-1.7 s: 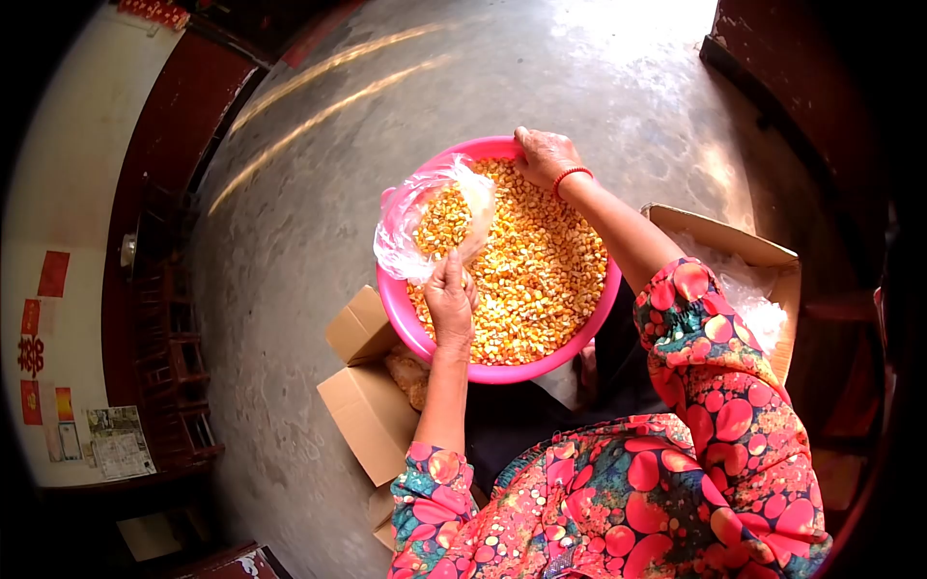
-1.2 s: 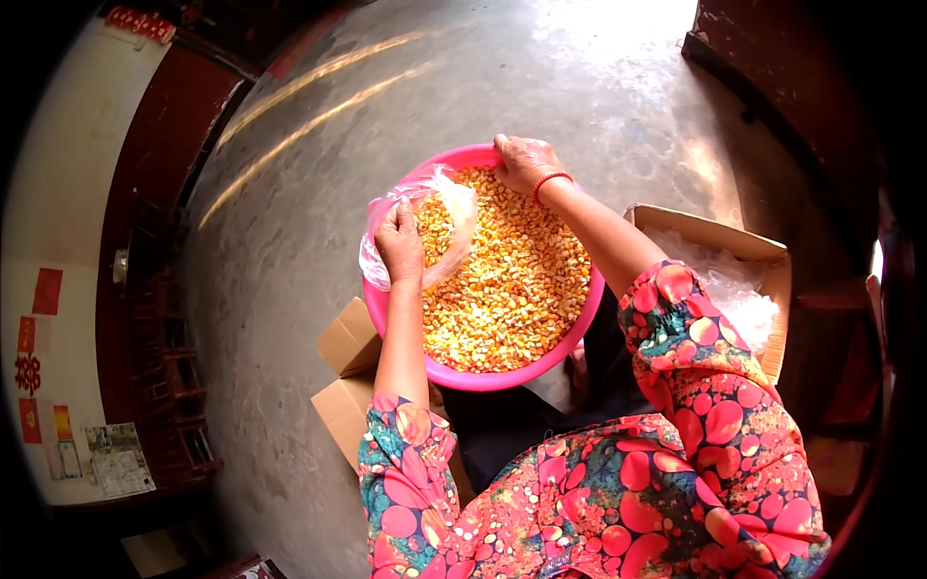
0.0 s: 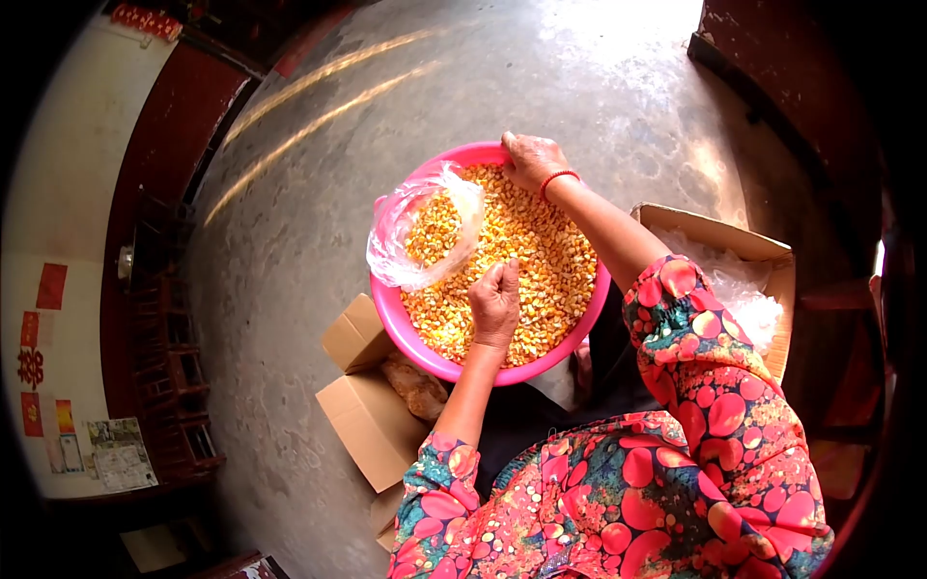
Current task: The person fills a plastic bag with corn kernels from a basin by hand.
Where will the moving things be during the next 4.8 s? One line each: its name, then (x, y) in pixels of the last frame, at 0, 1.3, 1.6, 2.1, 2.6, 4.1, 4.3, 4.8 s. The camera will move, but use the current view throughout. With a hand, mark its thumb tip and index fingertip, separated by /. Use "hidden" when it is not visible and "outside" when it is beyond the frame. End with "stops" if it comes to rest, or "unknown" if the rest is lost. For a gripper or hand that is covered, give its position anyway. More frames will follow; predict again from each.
handful of yellow corn kernels: (497, 287) (493, 274) (505, 274) (514, 285) (492, 289) (464, 294) (460, 297) (400, 230)
left hand: (518, 262)/(507, 286) (513, 259)/(513, 253) (523, 264)/(522, 257) (533, 275)/(522, 278) (513, 268)/(502, 287) (458, 264)/(470, 272) (451, 263)/(464, 275) (375, 206)/(390, 196)

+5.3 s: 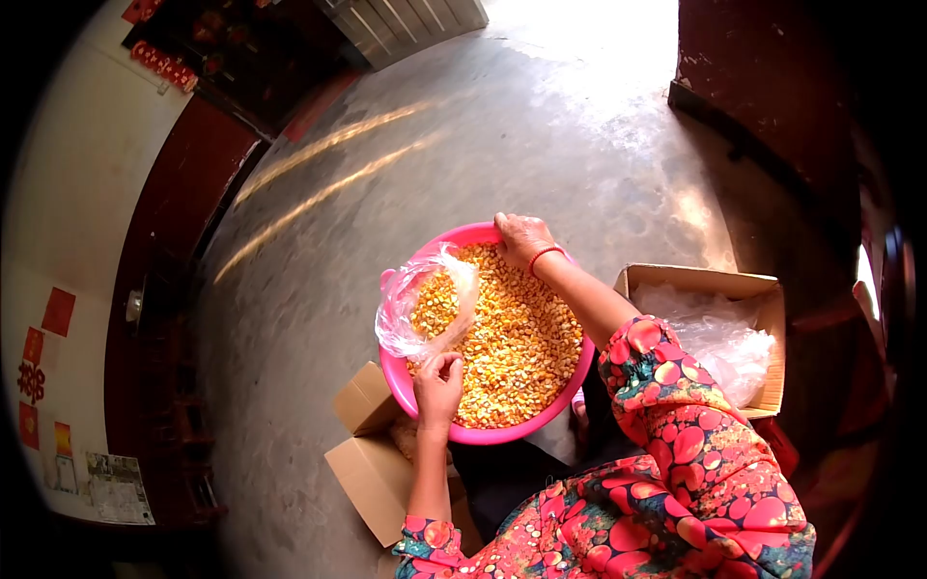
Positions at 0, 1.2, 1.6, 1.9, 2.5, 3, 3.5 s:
handful of yellow corn kernels: hidden (472, 364) (467, 369) (472, 370) (427, 344) (409, 296) hidden
left hand: (455, 360)/(456, 356) (460, 337)/(476, 347) (457, 341)/(471, 350) (464, 341)/(472, 359) (401, 313)/(415, 322) (387, 272)/(400, 266) (476, 350)/(475, 352)

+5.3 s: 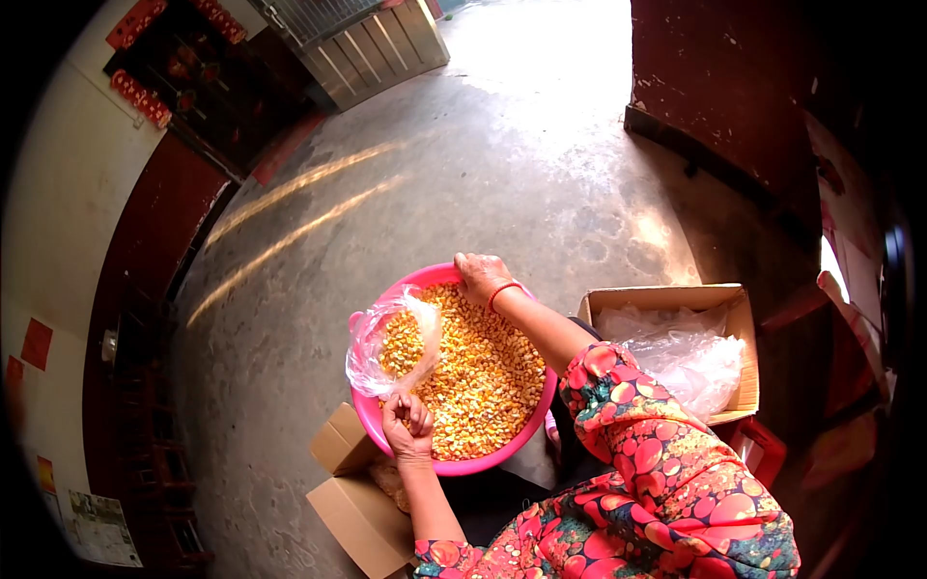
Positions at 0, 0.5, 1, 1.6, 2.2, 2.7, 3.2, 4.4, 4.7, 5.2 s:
handful of yellow corn kernels: (408, 417) (401, 421) (374, 377) (409, 390) (444, 403) (442, 406) (446, 406) (374, 351) (398, 376) (438, 413)
left hand: (395, 393)/(407, 401) (372, 398)/(385, 405) (350, 350)/(362, 359) (416, 388)/(420, 387) (455, 382)/(453, 394) (423, 379)/(443, 386) (437, 380)/(454, 387) (344, 327)/(365, 328) (395, 390)/(406, 402) (454, 394)/(449, 405)

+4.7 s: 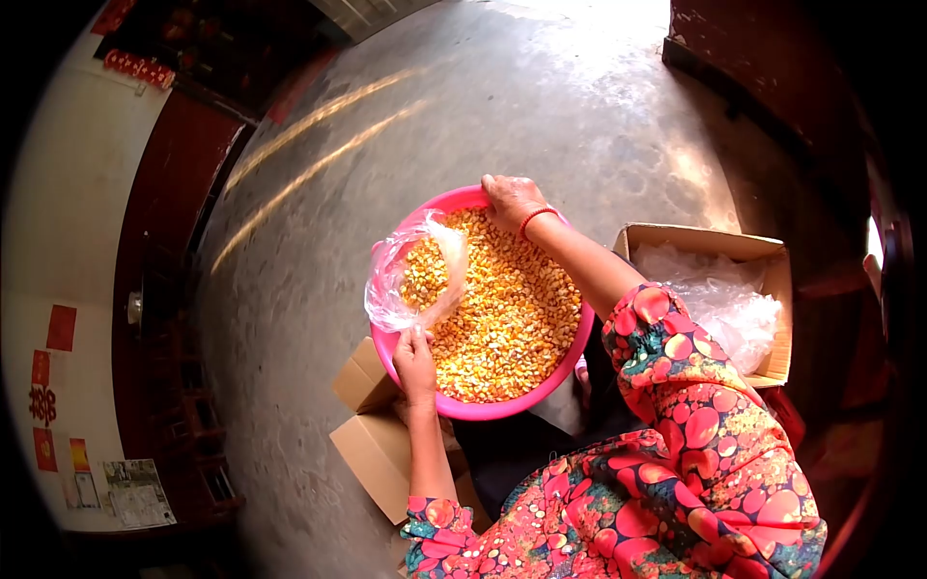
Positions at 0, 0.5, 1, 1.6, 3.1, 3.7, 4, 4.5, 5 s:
handful of yellow corn kernels: (420, 311) (463, 352) (468, 354) (430, 362) (387, 275) (441, 317) (469, 339) (449, 351) (439, 351)
left hand: (416, 326)/(429, 338) (480, 331)/(475, 342) (487, 334)/(481, 341) (417, 331)/(426, 344) (362, 263)/(379, 249) (443, 329)/(439, 327) (482, 324)/(470, 326) (426, 322)/(444, 341) (411, 323)/(423, 337)

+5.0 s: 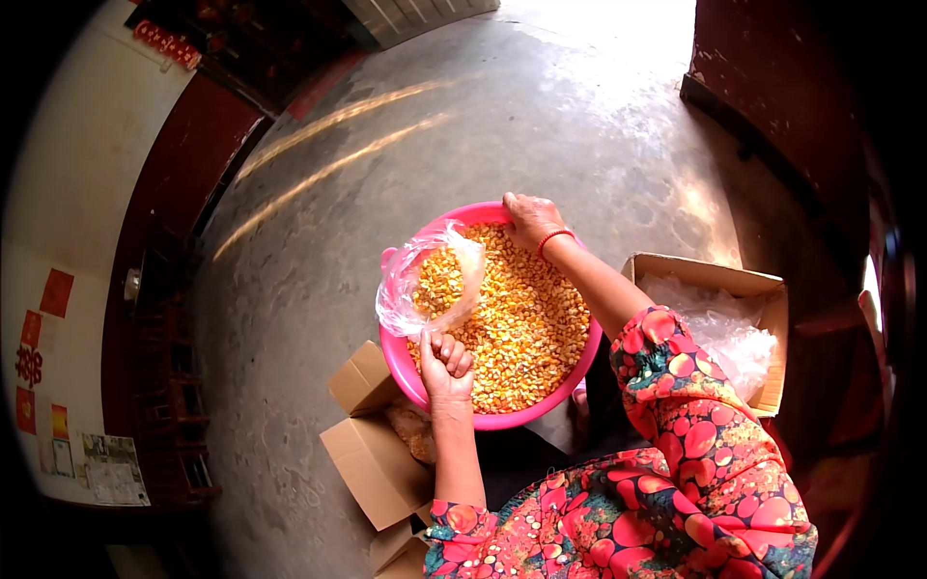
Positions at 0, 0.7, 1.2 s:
handful of yellow corn kernels: (448, 359) (415, 264) hidden
left hand: (422, 329)/(433, 343) (392, 244)/(412, 237) (476, 320)/(479, 323)

